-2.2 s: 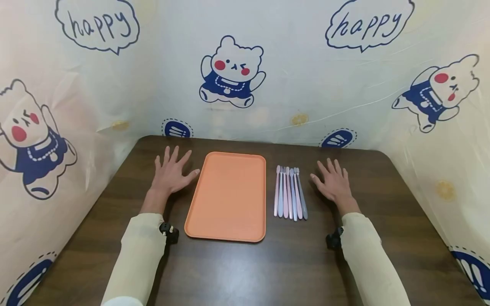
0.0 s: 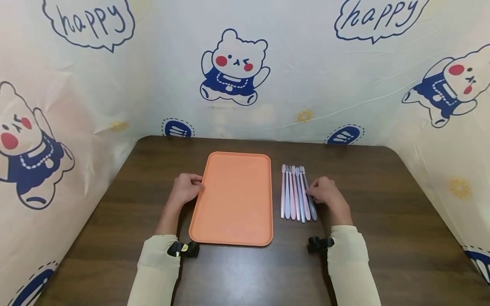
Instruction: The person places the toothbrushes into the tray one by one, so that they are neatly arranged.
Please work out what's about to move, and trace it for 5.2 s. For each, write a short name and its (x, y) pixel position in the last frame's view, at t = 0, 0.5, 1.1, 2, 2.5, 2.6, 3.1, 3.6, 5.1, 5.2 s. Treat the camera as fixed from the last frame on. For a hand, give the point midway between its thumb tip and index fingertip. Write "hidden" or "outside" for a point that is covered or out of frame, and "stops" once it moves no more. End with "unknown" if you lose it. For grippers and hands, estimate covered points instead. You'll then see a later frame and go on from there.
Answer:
gray toothbrush: (309, 194) (310, 195) (309, 192) (282, 188) (271, 186) (268, 186) (253, 186) (237, 188) (216, 188) (216, 188)
right hand: (301, 193) (302, 192) (303, 188) (274, 184) (265, 182) (262, 182) (245, 181) (230, 183) (208, 187) (208, 187)

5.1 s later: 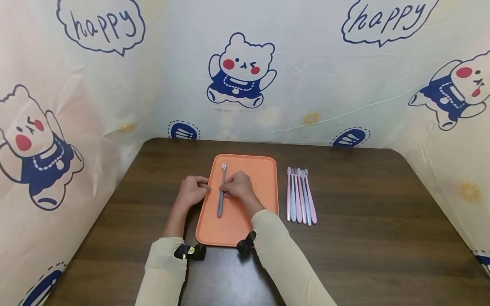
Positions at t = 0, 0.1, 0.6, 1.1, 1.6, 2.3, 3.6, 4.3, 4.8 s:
right hand: (214, 189) (214, 189) (214, 188) (217, 188) (229, 187) (258, 184) (295, 186) (307, 199) (305, 200)

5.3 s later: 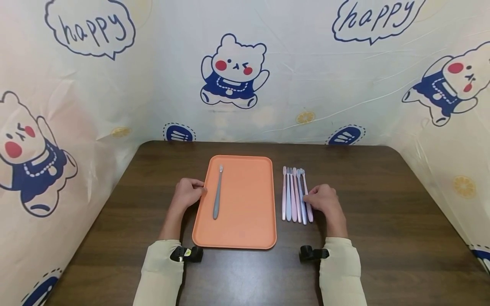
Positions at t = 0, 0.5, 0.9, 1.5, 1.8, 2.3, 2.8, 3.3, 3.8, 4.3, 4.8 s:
pale pink toothbrush: (307, 196) (310, 194) (309, 189) (296, 184) (289, 184) (268, 186) (251, 181) (236, 185) (231, 187) (227, 191) (226, 192)
right hand: (300, 201) (303, 198) (303, 193) (290, 186) (282, 187) (261, 190) (244, 185) (228, 188) (223, 190) (219, 193) (218, 196)

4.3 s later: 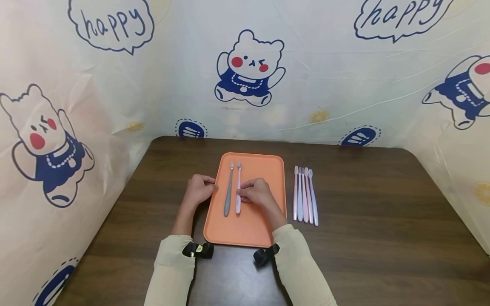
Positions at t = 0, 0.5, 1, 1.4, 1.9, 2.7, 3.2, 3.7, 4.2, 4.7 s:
right hand: (230, 190) (229, 193) (230, 192) (231, 192) (235, 191) (248, 189) (259, 186) (264, 187) (271, 187) (289, 186)

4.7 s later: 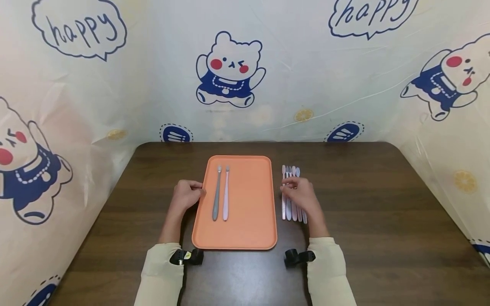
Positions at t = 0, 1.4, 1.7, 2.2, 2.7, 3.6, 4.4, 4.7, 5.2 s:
light blue toothbrush: (302, 196) (302, 196) (301, 196) (301, 195) (302, 195) (301, 192) (287, 190) (282, 191) (273, 191)
right hand: (275, 185) (296, 195) (296, 196) (295, 196) (294, 197) (295, 191) (281, 189) (276, 191) (267, 191)

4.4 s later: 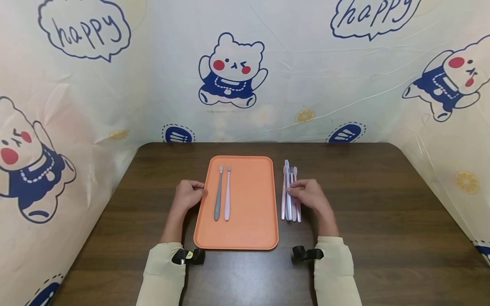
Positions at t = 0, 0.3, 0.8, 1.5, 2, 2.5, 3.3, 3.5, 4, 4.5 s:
light blue toothbrush: (289, 190) (283, 191) (275, 192) (265, 192) (258, 193) (248, 193) (241, 195) (239, 194) stops
right hand: (282, 190) (277, 191) (268, 192) (258, 191) (250, 192) (241, 193) (233, 194) (231, 194) stops

